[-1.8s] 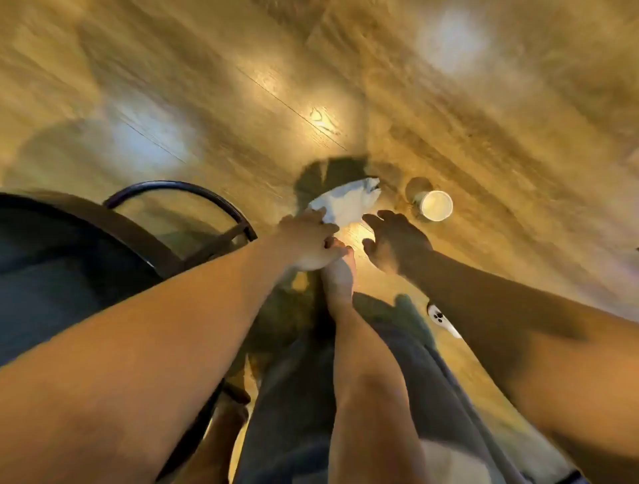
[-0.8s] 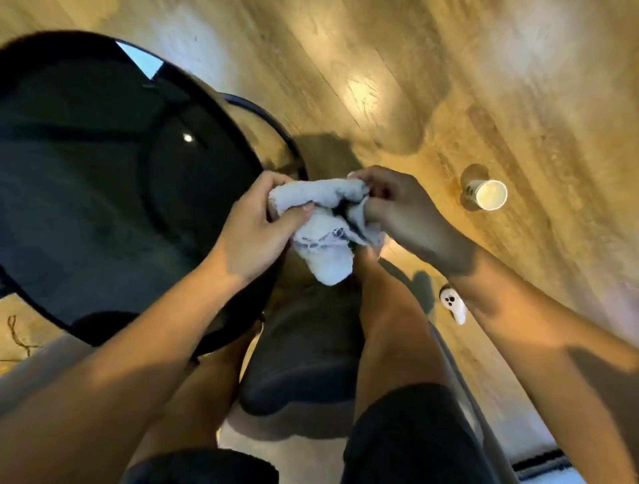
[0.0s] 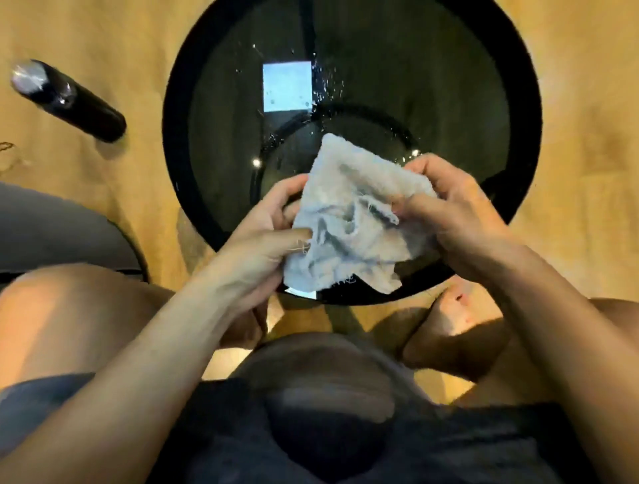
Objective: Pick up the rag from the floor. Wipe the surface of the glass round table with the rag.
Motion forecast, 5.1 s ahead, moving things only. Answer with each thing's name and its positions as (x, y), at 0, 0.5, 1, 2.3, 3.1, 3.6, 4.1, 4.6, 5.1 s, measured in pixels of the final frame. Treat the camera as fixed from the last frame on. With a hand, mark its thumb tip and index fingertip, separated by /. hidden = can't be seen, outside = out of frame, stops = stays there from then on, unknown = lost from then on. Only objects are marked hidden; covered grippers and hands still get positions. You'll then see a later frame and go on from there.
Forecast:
white cloth rag: (354, 218) (328, 287) (347, 301) (477, 60) (431, 115) (468, 56) (380, 290) (470, 126) (487, 92)
left hand: (324, 251)/(329, 194) (293, 278)/(318, 262) (324, 292)/(345, 269) (344, 260)/(343, 205) (301, 238)/(292, 181) (296, 235)/(292, 181) (294, 233)/(287, 181) stops
right hand: (391, 210)/(403, 193) (346, 303)/(359, 250) (367, 302)/(367, 261) (465, 76)/(474, 60) (429, 92)/(437, 79) (460, 41)/(480, 35) (288, 295)/(300, 274) (457, 100)/(479, 91) (477, 63)/(498, 58)

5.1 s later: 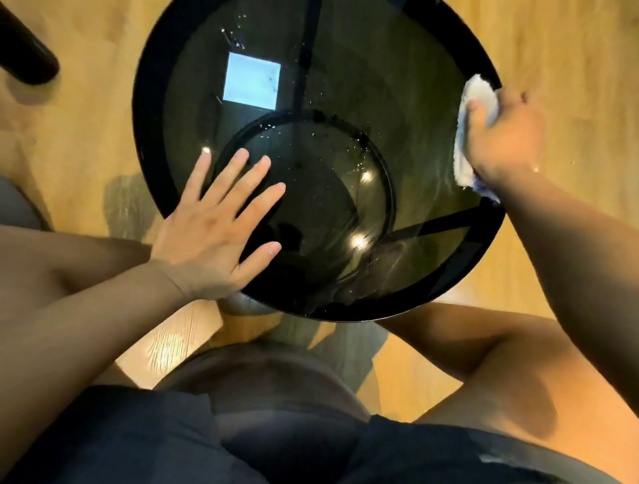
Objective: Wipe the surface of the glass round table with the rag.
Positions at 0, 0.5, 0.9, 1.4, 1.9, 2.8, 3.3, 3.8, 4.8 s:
white cloth rag: (471, 135) (394, 247) (320, 263) (463, 228) (311, 239) (294, 217) (365, 255) (392, 237) (446, 229)
left hand: (276, 238)/(273, 180) (277, 233)/(270, 165) (206, 167)/(197, 120) (241, 185)/(229, 133) (201, 160)/(202, 114) (214, 161)/(209, 117) (214, 162)/(208, 120) (214, 163)/(211, 123) (221, 165)/(210, 122)
right hand: (476, 106)/(488, 107) (390, 230)/(404, 226) (216, 233)/(226, 208) (462, 199)/(473, 201) (213, 199)/(221, 185) (273, 194)/(288, 194) (355, 243)/(360, 224) (384, 195)/(397, 195) (441, 205)/(451, 189)

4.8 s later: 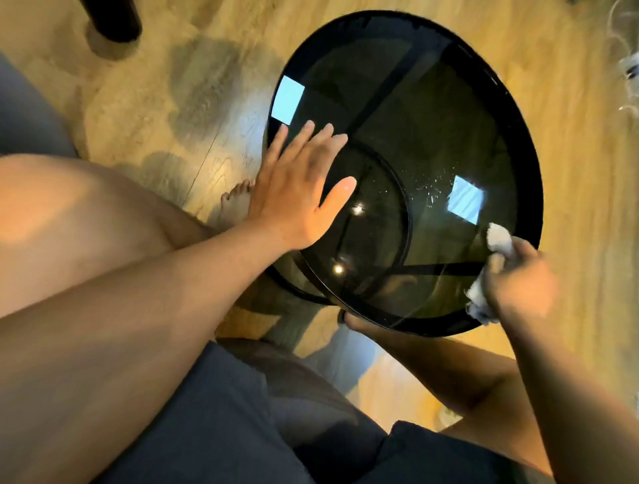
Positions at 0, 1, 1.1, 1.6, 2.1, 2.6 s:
white cloth rag: (487, 274) (520, 250) (503, 250) (329, 248) (524, 218) (308, 249)
left hand: (346, 174)/(336, 136) (333, 167)/(328, 131) (333, 166)/(329, 132) (340, 166)/(332, 131) stops
right hand: (491, 254)/(496, 243) (531, 232)/(531, 224) (525, 230)/(529, 221) (332, 254)/(329, 232) (543, 192)/(553, 178) (309, 263)/(313, 245)

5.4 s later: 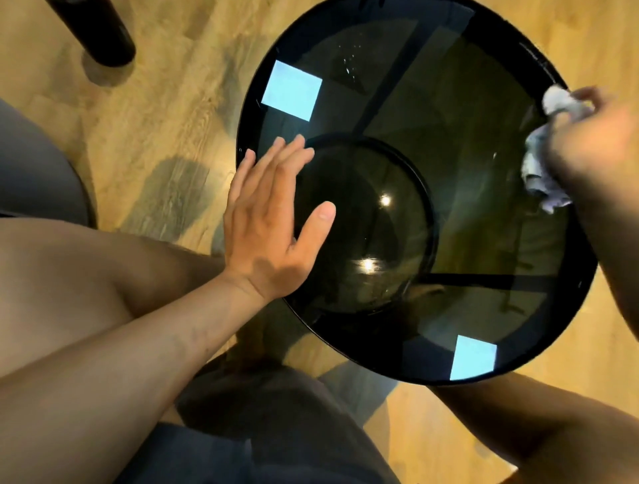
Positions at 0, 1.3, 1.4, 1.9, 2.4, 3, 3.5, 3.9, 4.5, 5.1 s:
white cloth rag: (544, 150) (486, 77) (404, 52) (349, 276) (542, 176) (344, 292) (461, 269) (444, 281) (425, 274) (408, 242)
left hand: (324, 200)/(311, 152) (309, 148)/(272, 87) (311, 149)/(272, 88) (312, 157)/(286, 97) (312, 154)/(286, 99) (310, 154)/(289, 107) (456, 244)/(440, 228) (455, 240)/(444, 222) (378, 227)/(366, 174) (404, 234)/(421, 181)
right hand: (547, 88)/(558, 78) (503, 18)/outside (395, 8)/outside (355, 299)/(340, 269) (562, 144)/(554, 140) (367, 273)/(384, 231) (492, 273)/(468, 240) (491, 244)/(474, 223) (524, 226)/(535, 204) (433, 233)/(450, 188)

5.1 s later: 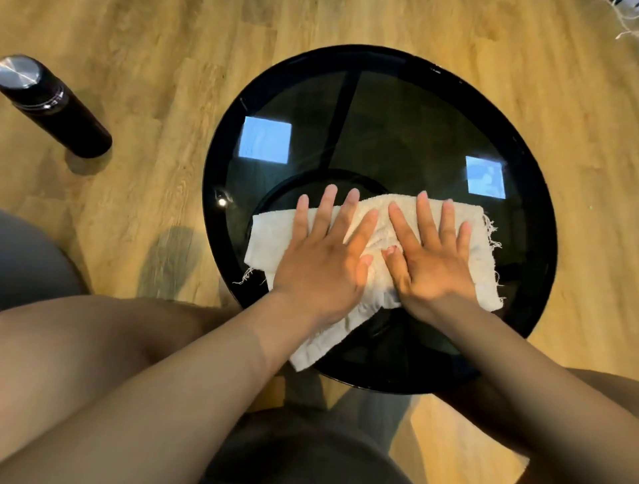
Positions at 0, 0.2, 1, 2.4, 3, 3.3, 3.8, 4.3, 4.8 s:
white cloth rag: (374, 259) (376, 239) (376, 242) (328, 266) (313, 175) (313, 66) (333, 297) (263, 178) (249, 142)
left hand: (368, 253)/(372, 203) (370, 233)/(372, 178) (277, 211)/(252, 178) (238, 255)/(240, 234) (253, 192)/(231, 153) (251, 191)/(233, 155) (237, 190)/(222, 153) (243, 191)/(206, 155) (243, 188)/(210, 149)
right hand: (394, 246)/(400, 204) (389, 222)/(392, 186) (488, 222)/(485, 224) (293, 346)/(297, 311) (297, 175)/(295, 137) (301, 62)/(309, 37) (304, 327)/(301, 281) (238, 160)/(249, 146) (233, 158)/(245, 132)

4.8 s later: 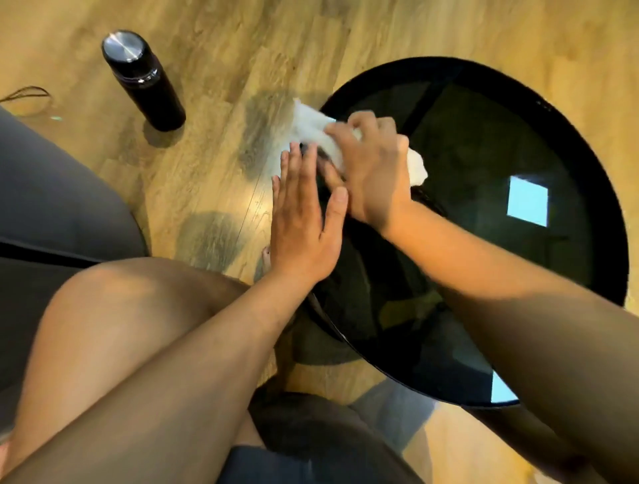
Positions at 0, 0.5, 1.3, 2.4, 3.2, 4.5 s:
white cloth rag: (339, 142) (389, 312) (354, 146) (369, 285) (411, 281) (408, 268)
left hand: (338, 187)/(308, 145) (363, 206)/(345, 157) (358, 198)/(331, 153) (367, 233)/(365, 185) (369, 226)/(359, 179) (385, 220)/(375, 179)
right hand: (323, 156)/(335, 132) (397, 325)/(397, 289) (343, 176)/(351, 145) (350, 318)/(368, 275) (398, 305)/(420, 286) (439, 276)/(443, 248)

